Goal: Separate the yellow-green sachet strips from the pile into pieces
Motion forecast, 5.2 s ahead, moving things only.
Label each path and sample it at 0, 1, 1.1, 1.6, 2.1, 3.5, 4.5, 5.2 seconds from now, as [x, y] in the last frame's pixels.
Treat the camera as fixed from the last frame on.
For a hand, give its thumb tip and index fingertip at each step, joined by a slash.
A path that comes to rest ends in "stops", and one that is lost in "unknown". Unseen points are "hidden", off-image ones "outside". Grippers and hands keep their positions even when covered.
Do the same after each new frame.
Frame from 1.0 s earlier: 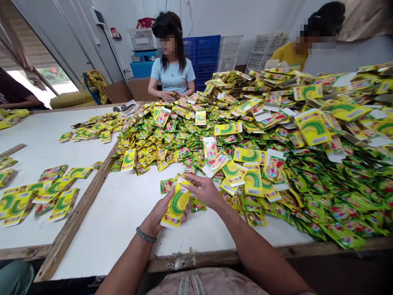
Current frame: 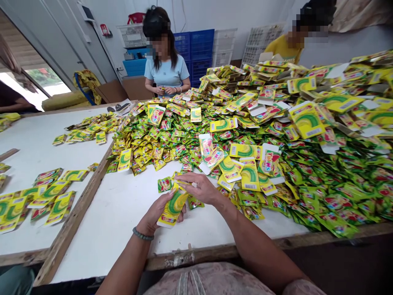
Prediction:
left hand: [175, 192]/[186, 202] [174, 198]/[185, 205] [174, 197]/[185, 205] [174, 198]/[185, 207] [175, 198]/[185, 202] [177, 196]/[183, 202] [179, 203]/[183, 199] [180, 201]/[182, 197]
right hand: [183, 185]/[173, 179] [181, 187]/[183, 184] [180, 188]/[182, 184] [183, 191]/[183, 187] [183, 192]/[178, 190] [181, 192]/[176, 181] [183, 191]/[177, 182] [181, 191]/[177, 178]

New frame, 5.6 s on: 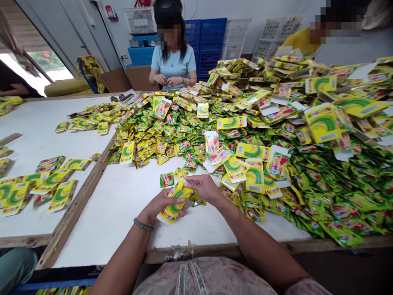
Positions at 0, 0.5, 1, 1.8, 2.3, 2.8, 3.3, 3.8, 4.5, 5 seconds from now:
yellow-green printed carton: [175, 202] [175, 203] [175, 200] [173, 198] [171, 201] [171, 201] [179, 186] [164, 193] [167, 199] [166, 202]
small green sachet: [198, 200] [198, 200] [198, 200] [198, 200] [198, 200] [198, 200] [198, 200] [191, 195] [180, 186] hidden
left hand: [183, 201]/[186, 196] [182, 201]/[187, 197] [181, 200]/[186, 196] [180, 198]/[183, 195] [180, 199]/[182, 199] [178, 198]/[181, 197] [177, 191]/[173, 169] [161, 190]/[160, 190] [169, 200]/[171, 193] [172, 201]/[174, 190]
right hand: [183, 187]/[182, 178] [184, 184]/[183, 180] [187, 183]/[180, 178] [180, 188]/[177, 178] [180, 190]/[172, 178] [179, 189]/[174, 180] [186, 175]/[183, 174] [192, 200]/[194, 193] [179, 182]/[179, 180] [178, 178]/[179, 176]

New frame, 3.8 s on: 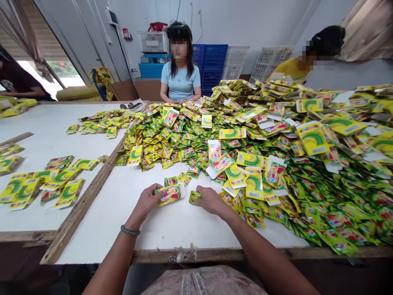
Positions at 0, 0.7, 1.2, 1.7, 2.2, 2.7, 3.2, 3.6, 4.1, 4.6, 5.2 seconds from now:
yellow-green printed carton: [170, 194] [173, 200] [172, 203] [168, 205] [166, 202] [171, 207] [167, 202] [169, 204] [165, 206] hidden hidden
small green sachet: [195, 197] [186, 188] hidden hidden hidden hidden hidden hidden hidden hidden hidden
small yellow sachet: hidden hidden hidden hidden [187, 177] [181, 193] hidden hidden hidden hidden hidden
left hand: [168, 191]/[166, 192] [175, 201]/[177, 195] [178, 201]/[180, 192] [173, 197]/[173, 188] [171, 195]/[168, 184] [175, 202]/[176, 189] [173, 195]/[173, 190] [175, 198]/[176, 193] [174, 198]/[174, 194] unknown
right hand: [195, 203]/[197, 197] [185, 185]/[184, 183] [184, 181]/[185, 179] [179, 187]/[181, 188] [188, 179]/[189, 178] [183, 194]/[178, 193] [180, 189]/[176, 180] [178, 191]/[179, 182] [171, 194]/[171, 181] [191, 187]/[184, 179] [193, 178]/[194, 174]

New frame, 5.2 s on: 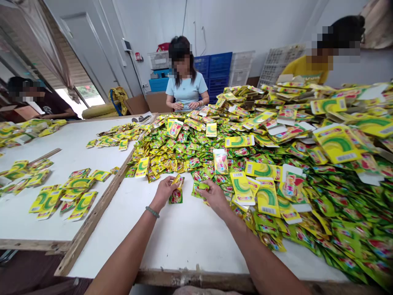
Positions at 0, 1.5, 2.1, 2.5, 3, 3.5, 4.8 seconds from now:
yellow-green printed carton: hidden [224, 216] [202, 210] [202, 216] [196, 215] [193, 213] [80, 216]
bunch of green and yellow sachets: [200, 189] [215, 181] [205, 188] [205, 199] [198, 193] hidden hidden
left hand: [180, 182]/[178, 181] [191, 209]/[199, 207] [196, 201]/[188, 195] [195, 207]/[194, 203] [196, 210]/[196, 202] [195, 209]/[193, 198] [135, 184]/[133, 184]
right hand: [196, 190]/[198, 186] [214, 182]/[216, 178] [204, 186]/[204, 181] [204, 200]/[206, 199] [197, 195]/[198, 192] [197, 193]/[198, 192] [192, 198]/[193, 193]

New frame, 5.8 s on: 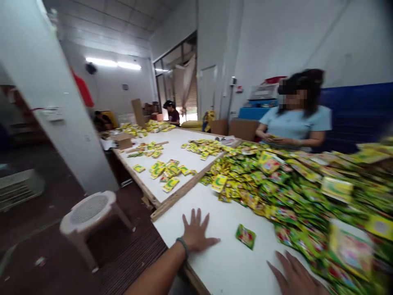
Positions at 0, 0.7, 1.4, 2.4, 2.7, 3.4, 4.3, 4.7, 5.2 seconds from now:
yellow-green printed carton: [219, 182] [219, 182] [219, 182] [219, 182] [219, 182] [219, 182] [219, 182] [221, 174] [263, 243]
small green sachet: [246, 236] [246, 236] [246, 236] hidden hidden [251, 239] [264, 255] [268, 262] [281, 271]
small yellow sachet: hidden hidden [275, 282] [265, 249] [269, 250] hidden hidden hidden hidden
small yellow sachets: hidden hidden outside [297, 281] [299, 277] [291, 261] [281, 263] [283, 263] [294, 267]
left hand: [219, 240]/[209, 214] [216, 251]/[209, 220] [217, 251]/[210, 220] [273, 247]/[263, 243] [276, 247]/[267, 242] [259, 240]/[249, 232] [280, 277]/[274, 252] [228, 186]/[222, 178] [272, 242]/[268, 230]
right hand: [274, 260]/[272, 253] [277, 294]/[279, 272] outside/[272, 291] [298, 269]/[297, 266] [306, 264]/[303, 257] [290, 257]/[295, 265] [277, 261]/[275, 263] [277, 260]/[279, 266] [285, 264]/[281, 255]

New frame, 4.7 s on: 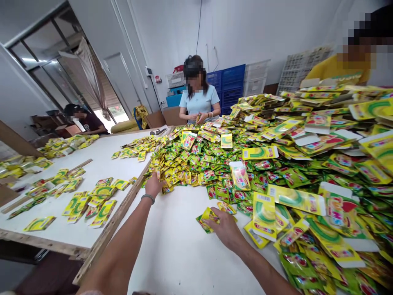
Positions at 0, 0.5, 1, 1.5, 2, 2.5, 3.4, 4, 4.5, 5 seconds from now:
yellow-green printed carton: [156, 170] [196, 211] [203, 217] [203, 218] [210, 222] [205, 225] hidden hidden hidden hidden
small yellow sachets: [210, 216] [214, 215] [227, 197] [224, 205] [220, 204] hidden hidden hidden hidden hidden
left hand: [163, 179]/[157, 174] [197, 209]/[196, 199] [206, 218]/[204, 214] [203, 214]/[203, 214] [216, 227]/[215, 216] [211, 222]/[210, 214] [151, 175]/[142, 173] [191, 209]/[189, 196] [191, 198]/[187, 193] [226, 195]/[219, 189]
right hand: [206, 217]/[209, 221] [209, 219]/[207, 213] [222, 198]/[221, 195] [220, 205]/[221, 206] [215, 203]/[217, 202] [209, 208]/[206, 211] [217, 206]/[217, 206] [207, 224]/[203, 214] [211, 211]/[205, 200] [216, 222]/[212, 214]

